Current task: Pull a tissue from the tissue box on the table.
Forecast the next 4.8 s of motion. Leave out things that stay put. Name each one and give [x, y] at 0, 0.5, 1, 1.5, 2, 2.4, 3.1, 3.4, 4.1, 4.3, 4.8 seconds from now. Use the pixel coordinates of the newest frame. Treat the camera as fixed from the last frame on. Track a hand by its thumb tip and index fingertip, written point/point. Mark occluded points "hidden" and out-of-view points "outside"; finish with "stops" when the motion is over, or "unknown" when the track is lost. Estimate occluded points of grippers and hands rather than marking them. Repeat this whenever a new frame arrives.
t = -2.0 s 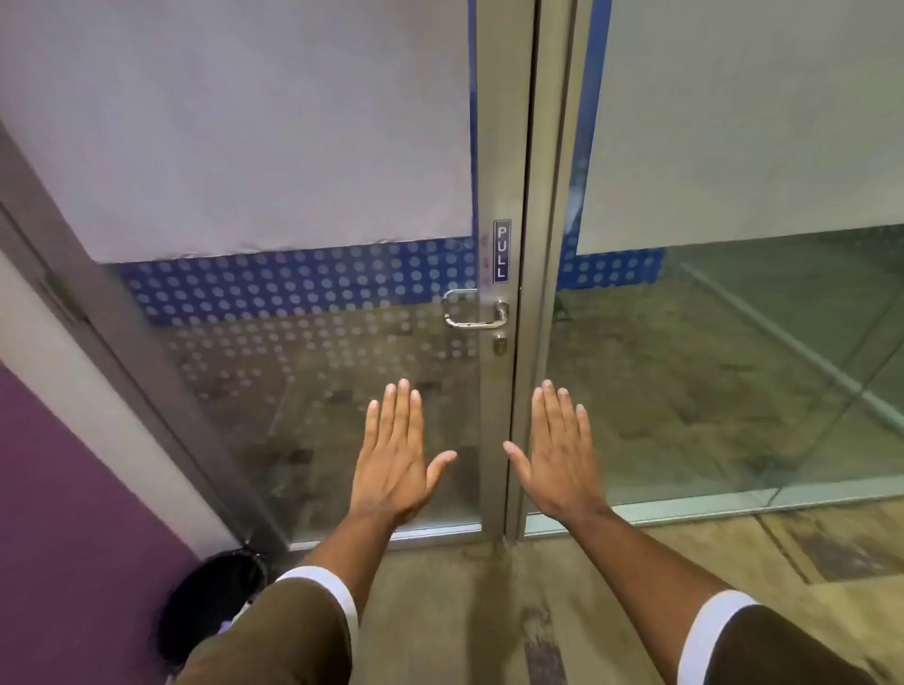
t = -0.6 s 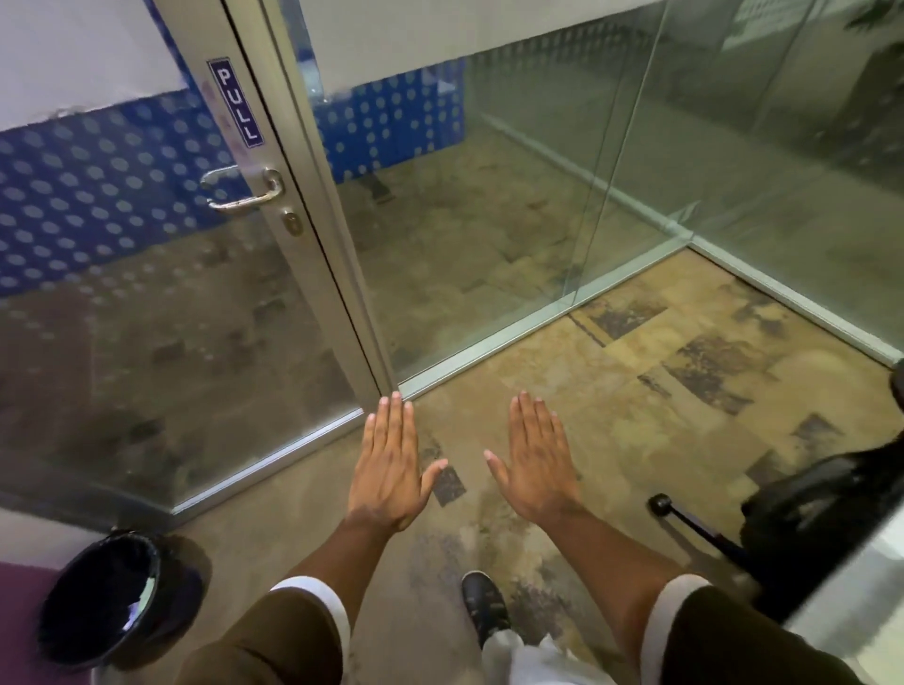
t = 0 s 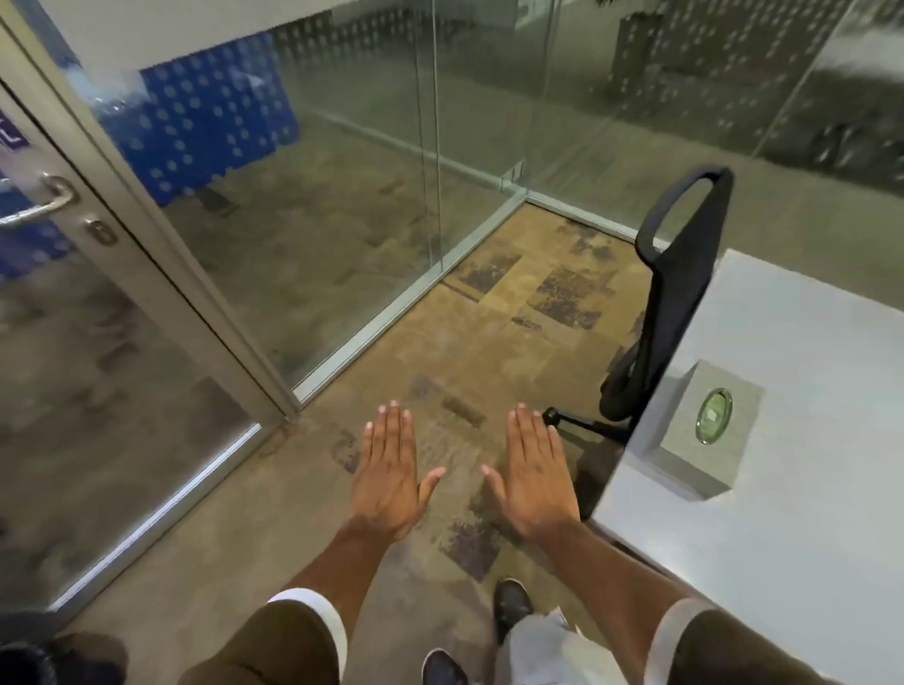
white tissue: hidden hidden hidden hidden hidden hidden hidden hidden [765, 404] [793, 396] [766, 409]
left hand: [441, 463]/[401, 412] [603, 462]/[558, 404] [688, 453]/[658, 402] [694, 435]/[694, 389] [693, 435]/[697, 391] [695, 435]/[698, 389] [697, 444]/[706, 397] [696, 450]/[705, 399] [696, 450]/[706, 397] [712, 447]/[712, 395] [754, 429]/[746, 387]
right hand: [486, 463]/[518, 415] [643, 475]/[675, 435] [738, 452]/[747, 438] [734, 415]/[726, 415] [719, 425]/[721, 419] [731, 415]/[728, 417] [748, 401]/[743, 408] [736, 409]/[732, 421] [794, 406]/[786, 412] [813, 397]/[809, 401] [800, 392]/[797, 403]

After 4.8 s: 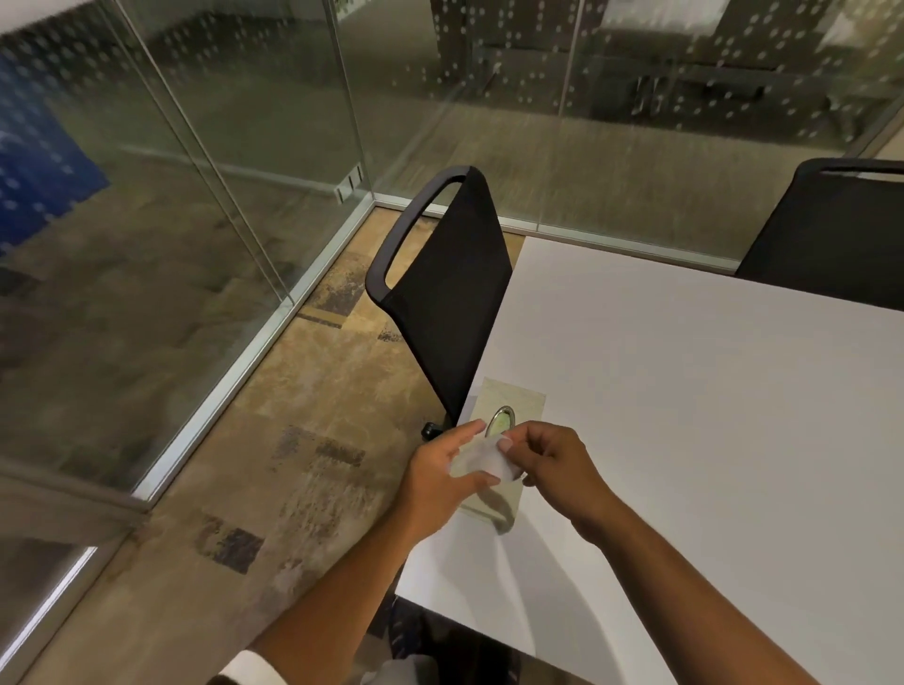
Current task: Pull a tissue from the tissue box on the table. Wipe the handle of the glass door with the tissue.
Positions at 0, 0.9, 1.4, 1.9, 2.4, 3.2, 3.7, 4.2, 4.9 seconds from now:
white tissue: [487, 458] [274, 536] outside outside outside outside outside outside outside
left hand: [491, 476]/[482, 427] [262, 533]/[261, 538] outside outside outside outside outside outside outside
right hand: [504, 437]/[498, 454] [278, 495]/[299, 504] [22, 606]/[7, 605] outside outside outside outside outside outside

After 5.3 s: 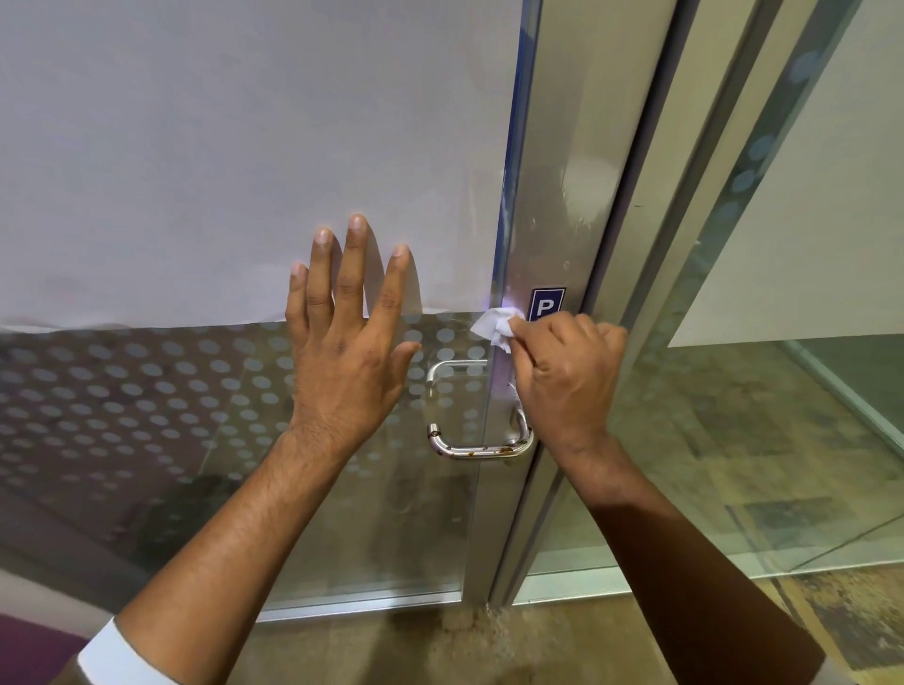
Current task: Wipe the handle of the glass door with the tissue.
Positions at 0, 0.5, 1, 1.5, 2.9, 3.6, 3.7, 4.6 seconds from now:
white tissue: [496, 326] [506, 351] [500, 380] [485, 390] [500, 296] [484, 401] [490, 381] [523, 370]
right hand: [523, 331]/[522, 332] [536, 351]/[530, 348] [526, 378]/[530, 381] [506, 384]/[517, 396] [536, 290]/[533, 305] [507, 396]/[514, 406] [500, 384]/[513, 392] [527, 363]/[524, 344]

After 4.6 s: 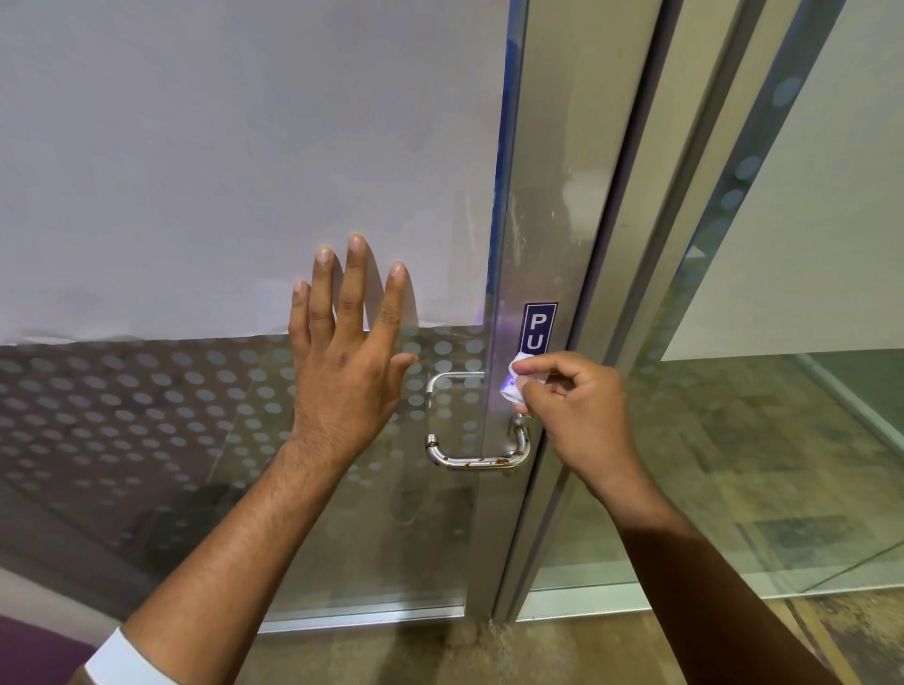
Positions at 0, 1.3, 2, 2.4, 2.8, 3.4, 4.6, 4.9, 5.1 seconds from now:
white tissue: [516, 383] [493, 307] [489, 332] [483, 394] [490, 307] [492, 378] [521, 454] [516, 472] [523, 486]
left hand: [417, 342]/[380, 266] [414, 345]/[380, 265] [416, 344]/[380, 264] [414, 344]/[381, 265] [415, 344]/[382, 265] [413, 342]/[379, 265] [519, 494]/[497, 446] [504, 492]/[506, 479] [508, 491]/[509, 488]
right hand: [520, 375]/[517, 357] [514, 314]/[504, 302] [508, 337]/[504, 337] [497, 406]/[491, 390] [509, 309]/[509, 306] [503, 396]/[502, 380] [530, 450]/[535, 460] [531, 462]/[532, 484] [543, 465]/[543, 499]

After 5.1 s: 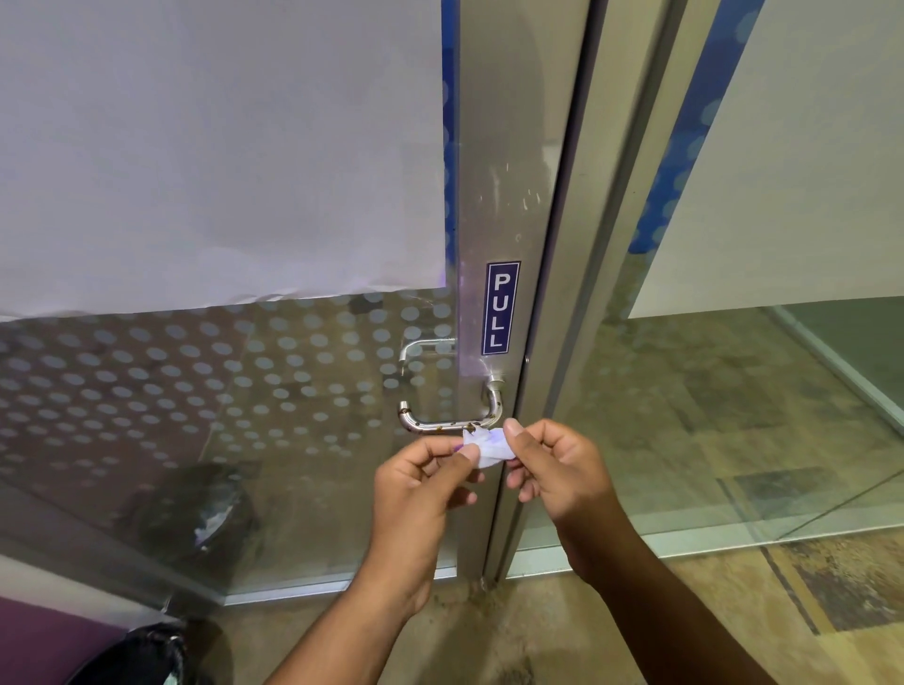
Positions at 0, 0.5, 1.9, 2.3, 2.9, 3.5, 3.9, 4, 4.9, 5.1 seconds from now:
white tissue: [487, 445] [489, 449] [478, 426] [496, 410] [475, 429] [472, 433] [477, 432] [477, 431] [437, 435] [440, 434]
left hand: [473, 450]/[474, 448] [467, 454]/[473, 456] [367, 355]/[328, 266] [363, 357]/[328, 264] [364, 356]/[328, 264] [361, 358]/[330, 265] [356, 358]/[328, 265] [357, 358]/[328, 265] [332, 344]/[328, 266] [320, 344]/[328, 267]
right hand: [505, 423]/[507, 457] [513, 454]/[513, 428] [483, 418]/[481, 425] [502, 403]/[492, 405] [482, 420]/[474, 422] [466, 431]/[461, 424] [483, 431]/[476, 424] [483, 431]/[472, 426] [445, 431]/[445, 427] [437, 432]/[442, 432]

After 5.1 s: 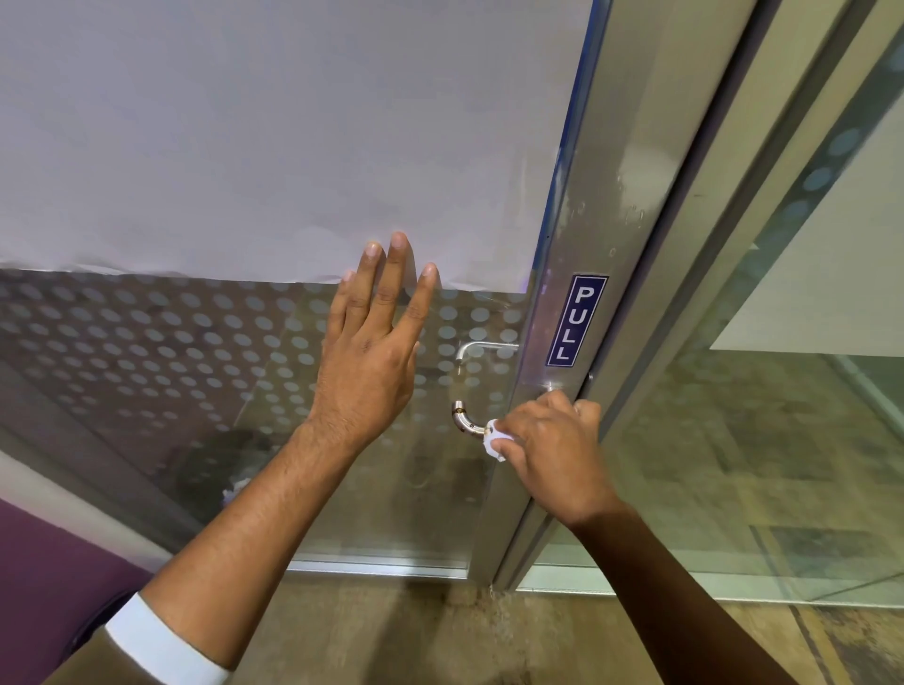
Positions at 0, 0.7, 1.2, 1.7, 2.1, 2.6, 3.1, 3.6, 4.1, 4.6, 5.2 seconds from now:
white tissue: [494, 439] [468, 432] [462, 426] [452, 423] [445, 406] [450, 412] [447, 407] [443, 406] [452, 419] [496, 434] [456, 415]
left hand: [390, 333]/[414, 259] [376, 340]/[374, 251] stops
right hand: [492, 436]/[496, 438] [464, 431]/[474, 437] [458, 428]/[465, 427] [457, 426]/[463, 430] [450, 399]/[461, 407] [461, 398]/[465, 406] [463, 425]/[466, 434] [459, 414]/[461, 421] [466, 434]/[468, 435] [500, 425]/[503, 434] [472, 441]/[476, 449]

